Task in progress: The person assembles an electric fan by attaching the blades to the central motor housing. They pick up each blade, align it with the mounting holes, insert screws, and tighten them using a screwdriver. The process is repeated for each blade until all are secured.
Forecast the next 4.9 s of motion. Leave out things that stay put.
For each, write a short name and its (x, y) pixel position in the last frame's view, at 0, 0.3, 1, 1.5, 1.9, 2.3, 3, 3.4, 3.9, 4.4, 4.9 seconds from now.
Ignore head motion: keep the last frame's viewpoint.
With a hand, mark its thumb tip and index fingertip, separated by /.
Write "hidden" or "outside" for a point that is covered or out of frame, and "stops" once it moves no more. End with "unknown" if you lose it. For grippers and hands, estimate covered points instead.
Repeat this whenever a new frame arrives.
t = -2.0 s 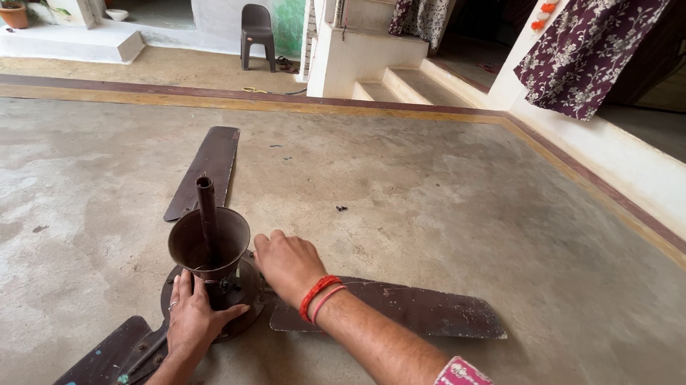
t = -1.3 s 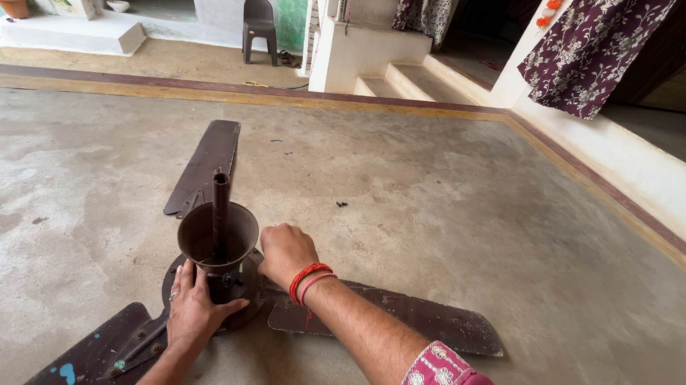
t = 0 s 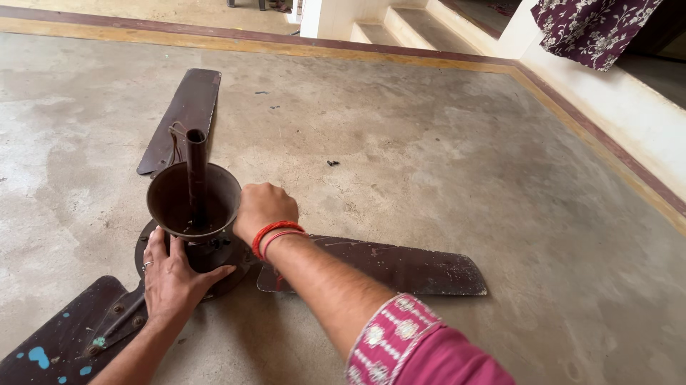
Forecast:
green-handled screwdriver: hidden hidden (278, 215) (263, 223) (256, 228) (244, 231) (246, 230) (251, 227) (254, 233) (258, 231) (258, 226)
right hand: (252, 218)/(251, 213) (254, 217)/(254, 212) (286, 217)/(280, 205) (275, 227)/(267, 215) (266, 225)/(267, 220) (253, 207)/(249, 207) (252, 216)/(251, 214) (259, 215)/(256, 212) (262, 216)/(261, 217) (271, 224)/(271, 218) (265, 227)/(261, 220)

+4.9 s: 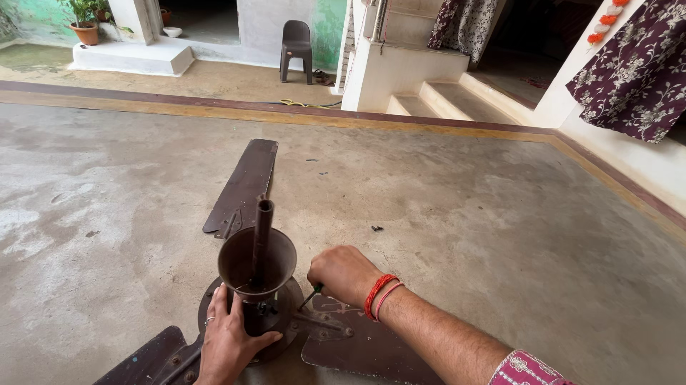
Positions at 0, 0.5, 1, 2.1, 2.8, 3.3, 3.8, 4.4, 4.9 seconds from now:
brown ceiling fan motor assembly: (254, 304) (255, 305) (252, 304) (245, 301) (257, 290) (255, 286) (232, 297) (200, 314) (204, 294)
green-handled screwdriver: (315, 291) (318, 293) (312, 300) (317, 299) (388, 323) (411, 371) (402, 307) (393, 293) (389, 306)
left hand: (280, 337)/(240, 281) (282, 338)/(243, 282) (280, 341)/(244, 284) (276, 339)/(237, 290) (275, 349)/(257, 281) (288, 320)/(226, 289) (290, 329)/(212, 314) (277, 350)/(198, 371) outside
right hand: (321, 293)/(318, 286) (326, 288)/(319, 285) (312, 295)/(319, 282) (321, 299)/(328, 287) (385, 327)/(393, 317) (405, 376)/(415, 360) (402, 311)/(404, 300) (393, 296)/(389, 290) (390, 311)/(388, 299)

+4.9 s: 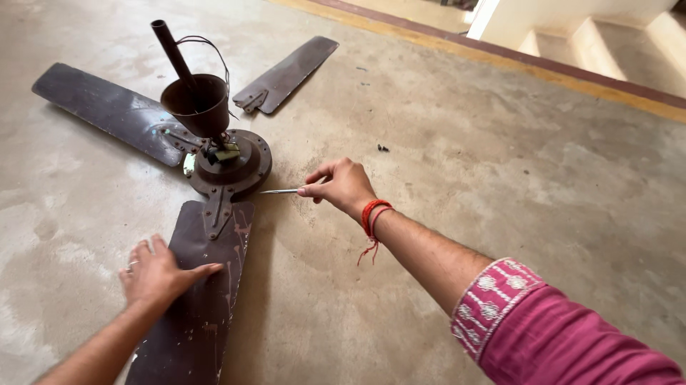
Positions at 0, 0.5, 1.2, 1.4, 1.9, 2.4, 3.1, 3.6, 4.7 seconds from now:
brown ceiling fan motor assembly: (222, 153) (231, 157) (216, 164) (205, 168) (201, 172) stops
green-handled screwdriver: (303, 189) (290, 192) (311, 154) (319, 158) (317, 175) (321, 181) stops
brown fan blade with bracket: (287, 75) (287, 75) (287, 75) (287, 75) (287, 75) (287, 75) (283, 71) (284, 64) (390, 153)
left hand: (220, 271)/(153, 236) (239, 271)/(183, 228) (220, 269)/(171, 215) (225, 244)/(175, 204) (276, 193)/(255, 194) (305, 155)/(299, 154) (255, 101)/(240, 120) (237, 93)/(241, 103) (277, 133)/(277, 140)
right hand: (301, 192)/(309, 185) (303, 195)/(309, 196) (308, 168)/(309, 165) (315, 172)/(316, 170) (310, 208)/(311, 196) (314, 163)/(324, 155) (320, 130)/(330, 132) (319, 128)/(329, 132) (318, 182)/(325, 112)

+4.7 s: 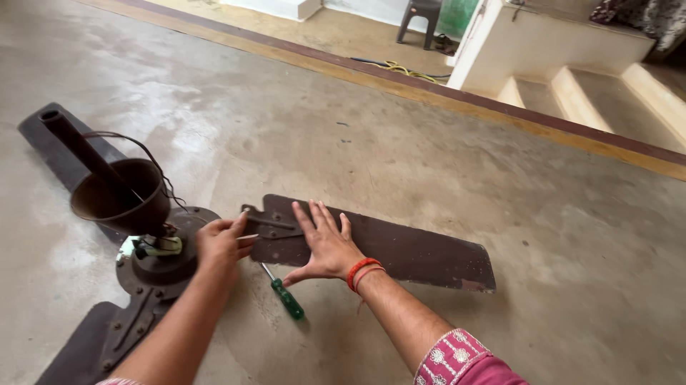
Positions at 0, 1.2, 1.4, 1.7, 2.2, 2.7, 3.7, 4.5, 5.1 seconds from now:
brown ceiling fan motor assembly: (163, 244) (167, 252) (167, 247) (171, 253) (163, 253) (164, 258) (164, 256) (167, 257) (178, 256)
brown fan blade with bracket: (373, 246) (343, 314) (343, 311) (343, 298) (347, 288) (346, 295) (336, 292) stops
left hand: (243, 218)/(243, 224) (202, 290)/(200, 299) (192, 280)/(202, 297) (207, 275)/(196, 294) (202, 283)/(178, 295) (195, 285)/(186, 295) (214, 283)/(184, 298) (211, 277)/(183, 294) (334, 246)/(322, 227)
right hand: (285, 288)/(297, 201) (267, 349)/(268, 273) (268, 345)/(271, 271) (272, 323)/(271, 257) (273, 313)/(268, 249) (269, 331)/(260, 263) (271, 333)/(264, 267) (334, 237)/(332, 211) (362, 229)/(353, 217)

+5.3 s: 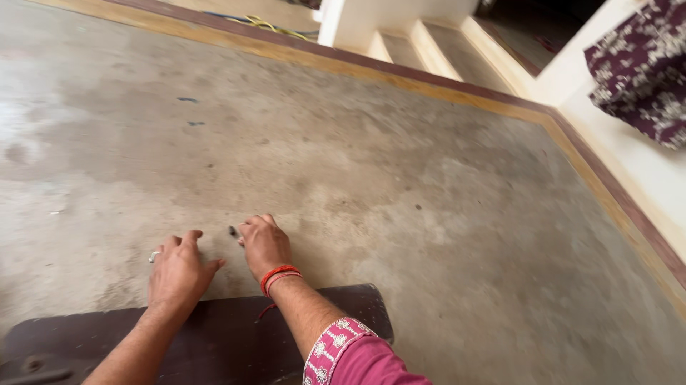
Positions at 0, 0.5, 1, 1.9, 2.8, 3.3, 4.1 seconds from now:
brown fan blade with bracket: (204, 342) (204, 342) (238, 354) (231, 355) (229, 346) (235, 353) (227, 350)
small dark screw: (241, 240) (234, 234) (105, 328) outside outside hidden hidden
left hand: (222, 262)/(198, 233) (217, 254)/(196, 240) (61, 330)/(50, 334) outside outside outside outside
right hand: (244, 240)/(243, 234) (237, 232)/(233, 228) (111, 311)/(109, 309) (3, 373)/outside (18, 338)/outside outside outside

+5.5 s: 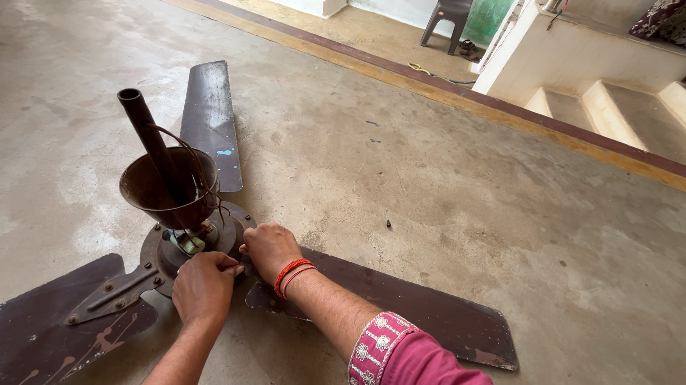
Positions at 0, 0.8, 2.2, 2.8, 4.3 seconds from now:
brown fan blade with bracket: (377, 303) (381, 300) (377, 297) (362, 295) (447, 275)
left hand: (240, 267)/(233, 265) (239, 266)/(233, 266) (243, 264)/(235, 265) (240, 267)/(237, 266) (279, 259)/(276, 248)
right hand: (241, 250)/(256, 250) (250, 247)/(250, 251) (261, 256)/(260, 247) (351, 233)/(355, 233) (404, 288)/(412, 218)

